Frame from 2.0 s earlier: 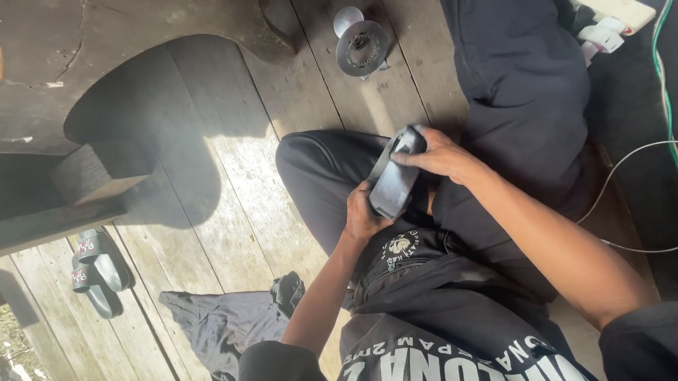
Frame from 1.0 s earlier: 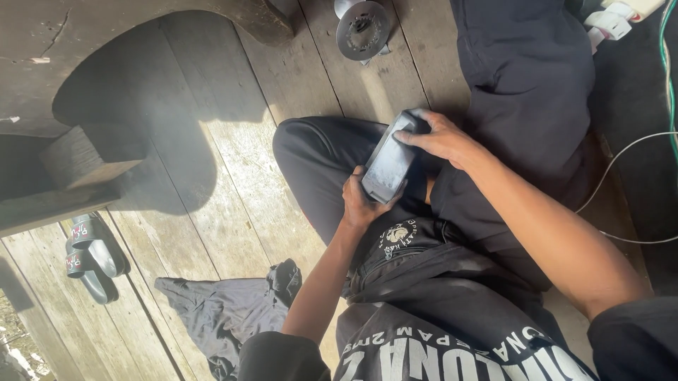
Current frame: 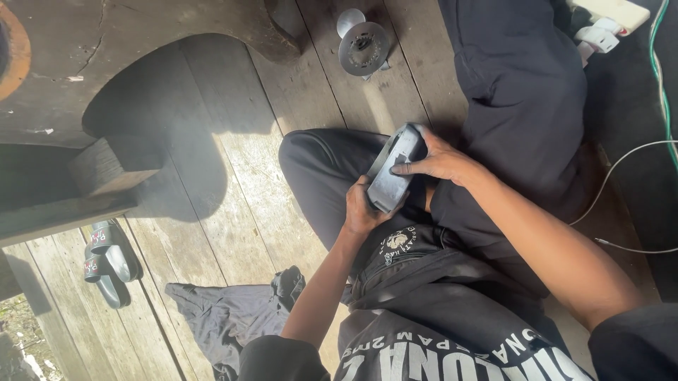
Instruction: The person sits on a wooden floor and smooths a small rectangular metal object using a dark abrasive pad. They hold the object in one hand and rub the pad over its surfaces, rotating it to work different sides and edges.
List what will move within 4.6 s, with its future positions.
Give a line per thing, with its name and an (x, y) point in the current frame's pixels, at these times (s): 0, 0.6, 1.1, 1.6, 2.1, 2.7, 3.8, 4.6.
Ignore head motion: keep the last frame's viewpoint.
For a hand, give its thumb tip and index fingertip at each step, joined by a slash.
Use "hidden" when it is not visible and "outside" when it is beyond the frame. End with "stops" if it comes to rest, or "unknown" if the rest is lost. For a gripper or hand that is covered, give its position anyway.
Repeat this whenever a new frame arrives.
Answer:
small dark abrasive pad: (399, 164) (402, 157) (405, 151) (409, 137) (408, 137) (394, 157) (395, 145) (392, 137)
right hand: (383, 171)/(412, 127) (391, 151)/(411, 130) (394, 147)/(413, 127) (400, 130)/(440, 111) (403, 137)/(416, 137) (393, 177)/(394, 164) (387, 196)/(391, 152) (384, 185)/(390, 140)

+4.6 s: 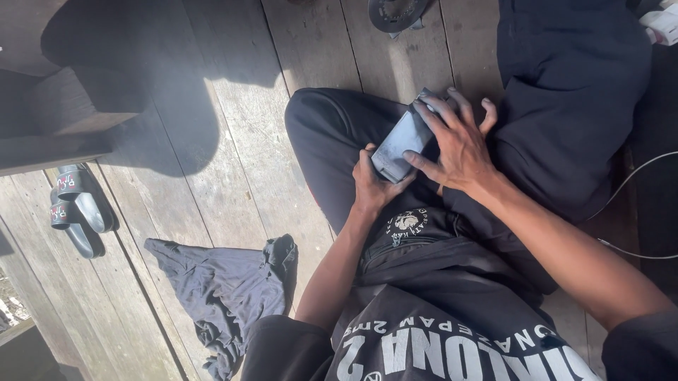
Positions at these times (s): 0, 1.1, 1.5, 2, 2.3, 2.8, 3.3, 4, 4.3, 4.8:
small dark abrasive pad: (420, 102) (420, 116) (422, 132) (423, 136) (423, 137) (409, 158) (414, 149) (428, 140) (410, 155) (415, 115)
left hand: (416, 177)/(380, 161) (412, 173)/(379, 159) (414, 176)/(380, 159) (413, 174)/(381, 158) (413, 178)/(383, 156) (415, 174)/(384, 157) (418, 168)/(381, 143) (413, 168)/(385, 150) (415, 160)/(384, 154) (409, 161)/(385, 152)
right hand: (402, 156)/(415, 105) (408, 167)/(420, 118) (402, 199)/(416, 139) (406, 193)/(420, 142) (408, 187)/(420, 142) (396, 224)/(405, 168) (394, 212)/(411, 156) (403, 176)/(426, 145) (402, 173)/(403, 162) (394, 175)/(409, 120)

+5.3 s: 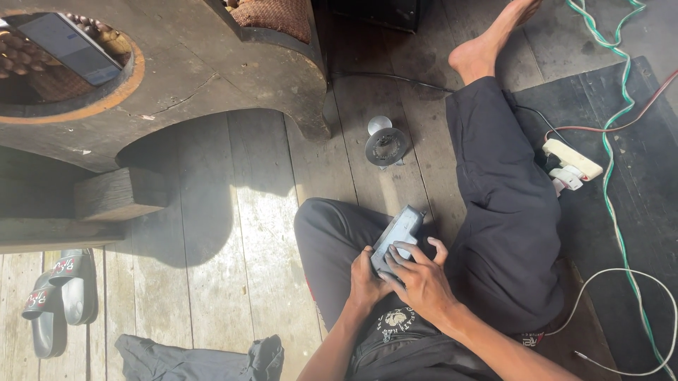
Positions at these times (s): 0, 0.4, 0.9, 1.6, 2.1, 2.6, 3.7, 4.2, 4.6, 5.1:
small dark abrasive pad: (392, 251) (410, 225) (404, 222) (411, 211) (412, 207) (412, 205) (410, 209) (410, 210) (417, 213) (426, 208)
left hand: (400, 272)/(378, 260) (404, 272)/(377, 257) (400, 271)/(372, 253) (399, 263)/(364, 257) (398, 262)/(363, 247) (398, 261)/(365, 247) (401, 275)/(370, 249) (398, 280)/(370, 266) stops
right hand: (385, 276)/(386, 261) (395, 248)/(405, 232) (397, 226)/(401, 223) (393, 216)/(400, 213) (398, 205)/(404, 205) (398, 204)/(407, 204) (398, 210)/(408, 208) (397, 212)/(404, 209) (415, 210)/(414, 221) (427, 198)/(426, 203)

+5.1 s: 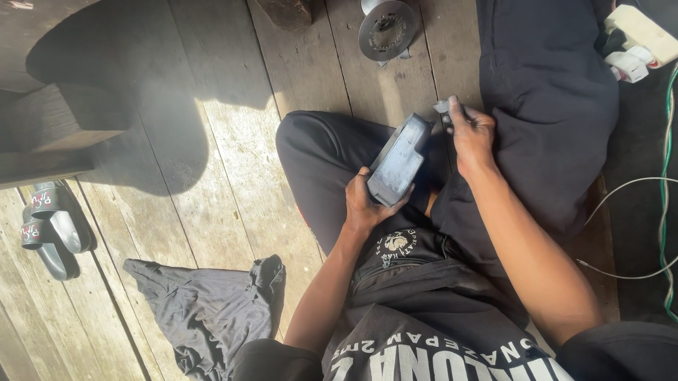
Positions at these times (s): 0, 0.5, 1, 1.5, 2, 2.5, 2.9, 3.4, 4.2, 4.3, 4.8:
small dark abrasive pad: (443, 109) (427, 112) (418, 117) (420, 119) (412, 129) (420, 120) (419, 122) (424, 121) (414, 123) (417, 119) (419, 120)
left hand: (407, 193)/(373, 183) (404, 195)/(371, 185) (401, 194)/(370, 185) (405, 196)/(372, 186) (404, 193)/(370, 183) (408, 199)/(376, 186) (407, 197)/(376, 188) (407, 200)/(381, 196) (403, 201)/(372, 193) stops
right hand: (445, 96)/(442, 102) (420, 111)/(418, 109) (426, 156)/(416, 120) (426, 154)/(416, 121) (428, 160)/(409, 137) (426, 161)/(417, 120) (427, 161)/(416, 121) (431, 151)/(418, 120) (406, 139)/(406, 124) (407, 133)/(408, 123) (432, 111)/(418, 121)

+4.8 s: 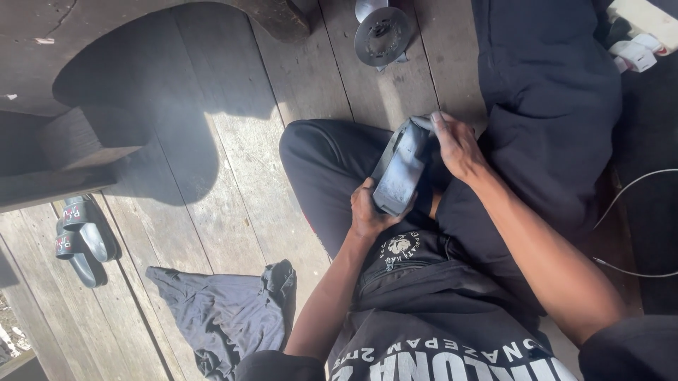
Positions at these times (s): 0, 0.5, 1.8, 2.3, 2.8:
gray rectangular metal casing: (402, 167) (400, 168) (371, 158) (361, 172) (357, 164)
small dark abrasive pad: (421, 122) (419, 121) (406, 104) (390, 125) hidden
left hand: (409, 202)/(377, 196) (408, 202)/(376, 197) (364, 195)/(340, 183) (344, 196)/(329, 196) (393, 266)/(371, 271)
right hand: (432, 113)/(420, 123) (438, 106)/(426, 112) (426, 101)/(402, 100) (399, 132)/(383, 122) (380, 137)/(381, 116)

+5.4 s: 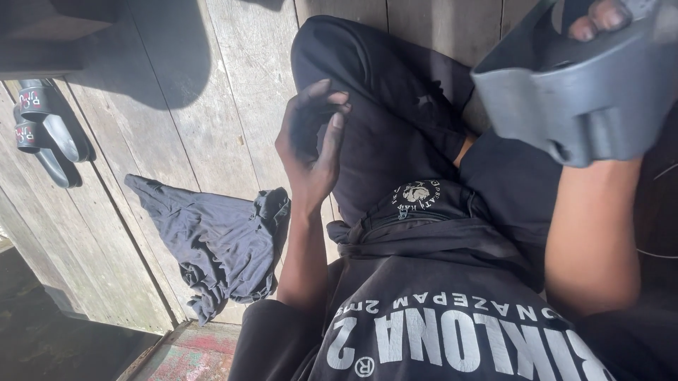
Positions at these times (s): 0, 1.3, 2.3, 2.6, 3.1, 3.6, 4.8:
gray rectangular metal casing: (572, 90) (491, 60) (396, 121) (400, 114) (393, 117) (398, 117) (402, 107)
small dark abrasive pad: hidden hidden (398, 115) (392, 120) (407, 79) (413, 82) (382, 129)
left hand: (336, 114)/(327, 84) (382, 168)/(360, 114) (402, 167)/(355, 146) (406, 165)/(362, 138) (402, 166)/(362, 145) (402, 161)/(364, 141) (406, 159)/(369, 142)
right hand: outside (564, 16)/(552, 6) (399, 150)/(392, 113) (395, 150)/(393, 122) (391, 152)/(392, 102) (399, 148)/(401, 94) (378, 190)/(379, 131)

